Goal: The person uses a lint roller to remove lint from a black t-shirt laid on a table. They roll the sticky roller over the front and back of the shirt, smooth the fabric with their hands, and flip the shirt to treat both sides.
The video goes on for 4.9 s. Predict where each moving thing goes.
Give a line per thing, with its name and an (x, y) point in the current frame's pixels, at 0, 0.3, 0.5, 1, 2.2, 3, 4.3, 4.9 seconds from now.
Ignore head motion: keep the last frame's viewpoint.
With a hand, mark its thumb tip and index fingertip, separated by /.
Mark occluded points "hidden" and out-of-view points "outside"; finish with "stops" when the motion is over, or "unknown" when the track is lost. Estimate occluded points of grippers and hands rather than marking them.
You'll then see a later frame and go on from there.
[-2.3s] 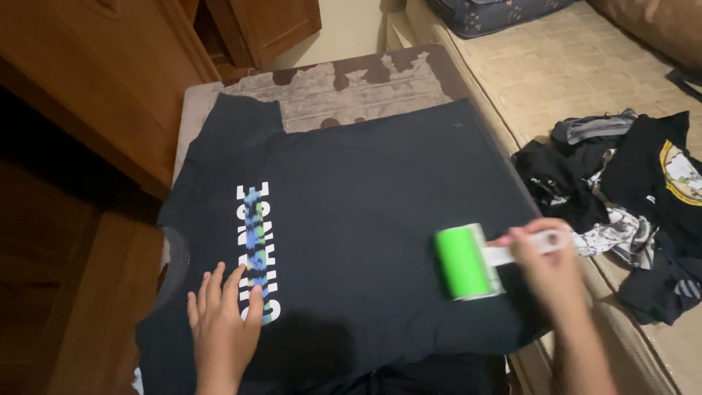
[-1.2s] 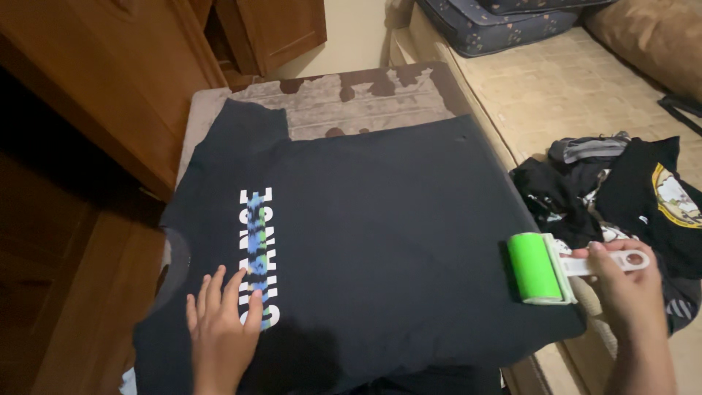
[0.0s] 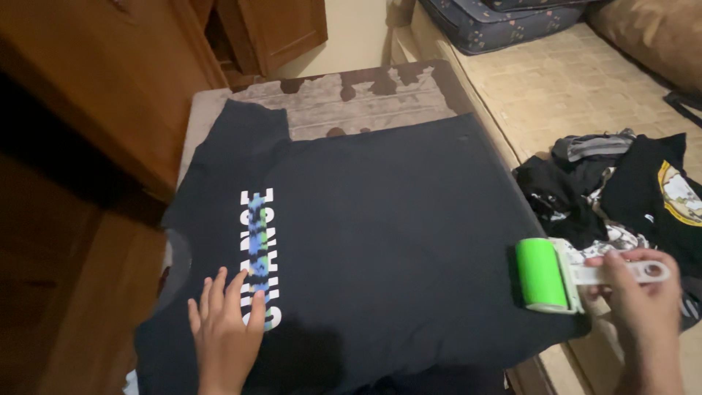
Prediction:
green lint roller with white handle: (551, 275) (515, 275) (459, 259) (452, 275) (465, 264) (452, 134) (460, 126) (510, 226)
left hand: (261, 293)/(243, 273) (343, 277)/(322, 238) (373, 245)/(353, 207) (376, 172)/(361, 143) (376, 173)/(372, 149) (391, 188)/(389, 168) (405, 198)/(394, 167) (403, 198)/(395, 169)
right hand: (607, 255)/(621, 254) (574, 263)/(592, 262) (499, 268)/(527, 257) (471, 317)/(487, 306) (481, 301)/(505, 292) (452, 149)/(471, 146) (465, 137)/(484, 133) (526, 264)/(547, 252)

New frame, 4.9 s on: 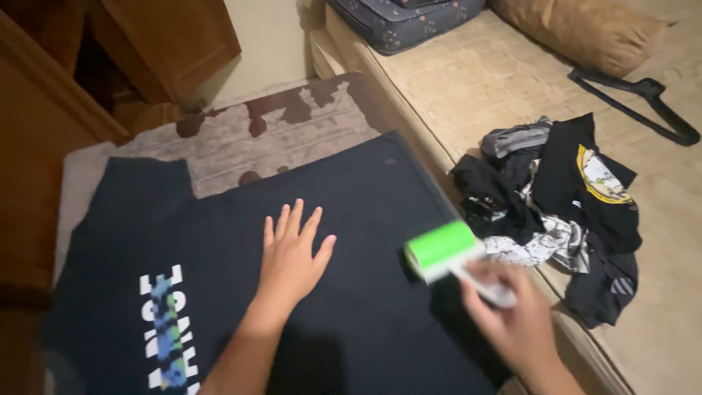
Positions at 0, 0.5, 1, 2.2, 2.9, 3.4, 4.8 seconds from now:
green lint roller with white handle: (444, 251) (448, 262) (403, 167) (458, 233) (405, 320) (324, 308) (310, 263)
black t-shirt with CHANGE print: (285, 309) (285, 309) (285, 309) (285, 309) (285, 309) (285, 309) (282, 291)
left hand: (332, 239)/(317, 207) (362, 229)/(348, 193) (359, 189)/(345, 161) (379, 246)/(366, 212) (351, 247)/(354, 231) (251, 291)/(231, 269) (204, 217)/(170, 199)
right hand: (467, 291)/(484, 275) (467, 306)/(489, 289) (412, 187)/(434, 176) (459, 266)/(479, 256) (448, 353)/(456, 344) (373, 365)/(366, 339) (307, 189)/(315, 158)

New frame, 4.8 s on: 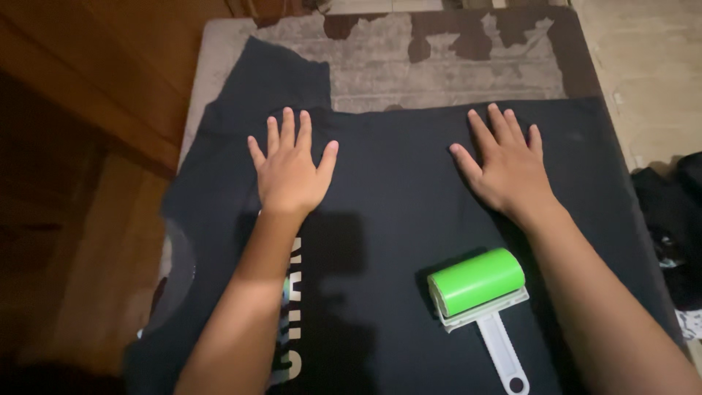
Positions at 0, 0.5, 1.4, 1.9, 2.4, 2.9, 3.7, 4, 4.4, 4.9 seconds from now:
green lint roller with white handle: (479, 291) (479, 291) (479, 291) (479, 291) (479, 291) (479, 291) outside (650, 322) (656, 241) outside
black t-shirt with CHANGE print: (389, 255) (387, 237) (381, 213) (386, 216) (384, 222) (389, 233) stops
left hand: (333, 146)/(301, 113) (333, 124)/(302, 89) (343, 157)/(318, 119) (346, 336)/(309, 288) (332, 358)/(299, 302) (424, 392)/(405, 337) (419, 373)/(402, 318) (415, 368)/(402, 310) stops
right hand: (456, 151)/(477, 112) (458, 128)/(480, 91) (495, 149)/(511, 114) (537, 339)/(568, 294) (608, 377)/(636, 328) (497, 344)/(525, 304) outside (623, 313)/(649, 309) (662, 233)/(695, 232) outside

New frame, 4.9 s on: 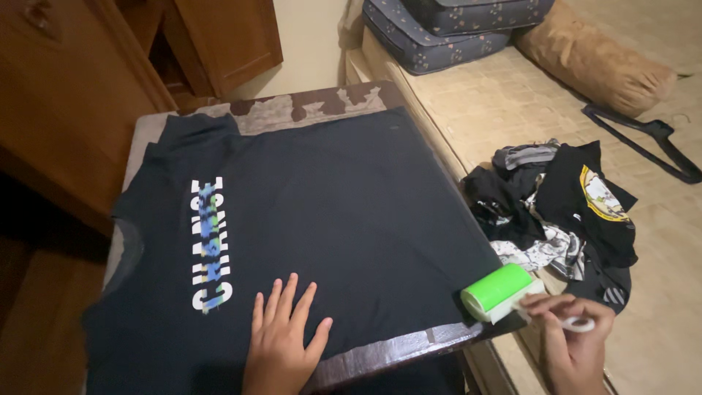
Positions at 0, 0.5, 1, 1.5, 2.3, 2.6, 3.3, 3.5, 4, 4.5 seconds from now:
green lint roller with white handle: (501, 293) (420, 198) (528, 279) (516, 265) (336, 316) (417, 290) (240, 360) (283, 341) (442, 287) (252, 330)
left hand: (327, 321)/(312, 282) (329, 321)/(313, 284) (328, 322)/(313, 285) (331, 333)/(315, 288) (223, 325)/(224, 310) (173, 318)/(143, 295) (147, 327)/(126, 316) (131, 330)/(121, 322) (162, 364)/(132, 349) (112, 379)/(94, 355)
right hand: (546, 310)/(567, 305) (454, 203)/(465, 197) (604, 277)/(610, 277) (587, 265)/(599, 257) (381, 284)/(384, 278) (462, 264)/(465, 260) (278, 342)/(284, 332) (321, 319)/(323, 311) (487, 261)/(489, 255) (285, 316)/(288, 303)

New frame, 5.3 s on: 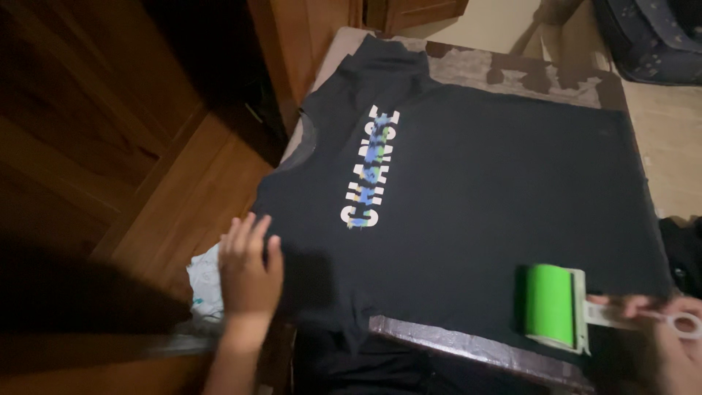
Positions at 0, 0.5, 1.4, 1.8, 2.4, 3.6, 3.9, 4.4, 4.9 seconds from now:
green lint roller with white handle: (557, 307) (377, 272) (310, 236) (272, 223) (468, 319) (390, 182) (432, 198) (417, 118) (425, 115)
left hand: (276, 237)/(266, 216) (316, 257)/(296, 225) (242, 208)/(239, 197) (218, 217)/(217, 208) (324, 180)/(315, 157) (329, 182)/(308, 154) (361, 127)/(349, 106) (350, 116)/(336, 96) (350, 115)/(336, 95)
right hand: (640, 309)/(635, 312) (428, 279)/(440, 269) (343, 258)/(359, 236) (300, 241)/(313, 222) (512, 351)/(538, 347) (404, 207)/(424, 199) (448, 227)/(465, 217) (425, 145)/(441, 135) (452, 120)/(475, 112)

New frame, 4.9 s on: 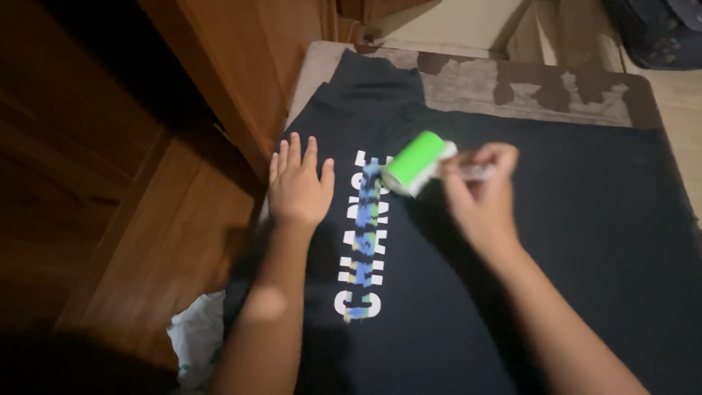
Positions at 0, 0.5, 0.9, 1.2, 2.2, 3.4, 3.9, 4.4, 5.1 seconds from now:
green lint roller with white handle: (419, 165) (652, 308) (602, 365) (513, 381) outside (476, 394) (441, 378) (445, 366) (278, 390)
left hand: (329, 162)/(310, 138) (325, 160)/(311, 136) (404, 303)/(390, 252) (432, 383)/(411, 326) (417, 382)/(406, 339) outside (284, 373)/(262, 335) (247, 363)/(231, 332) outside
right hand: (453, 169)/(481, 160) outside outside (605, 385)/(626, 366) outside/(620, 385) outside/(584, 385) (510, 377)/(544, 360) (517, 376)/(551, 358) outside/(343, 373)

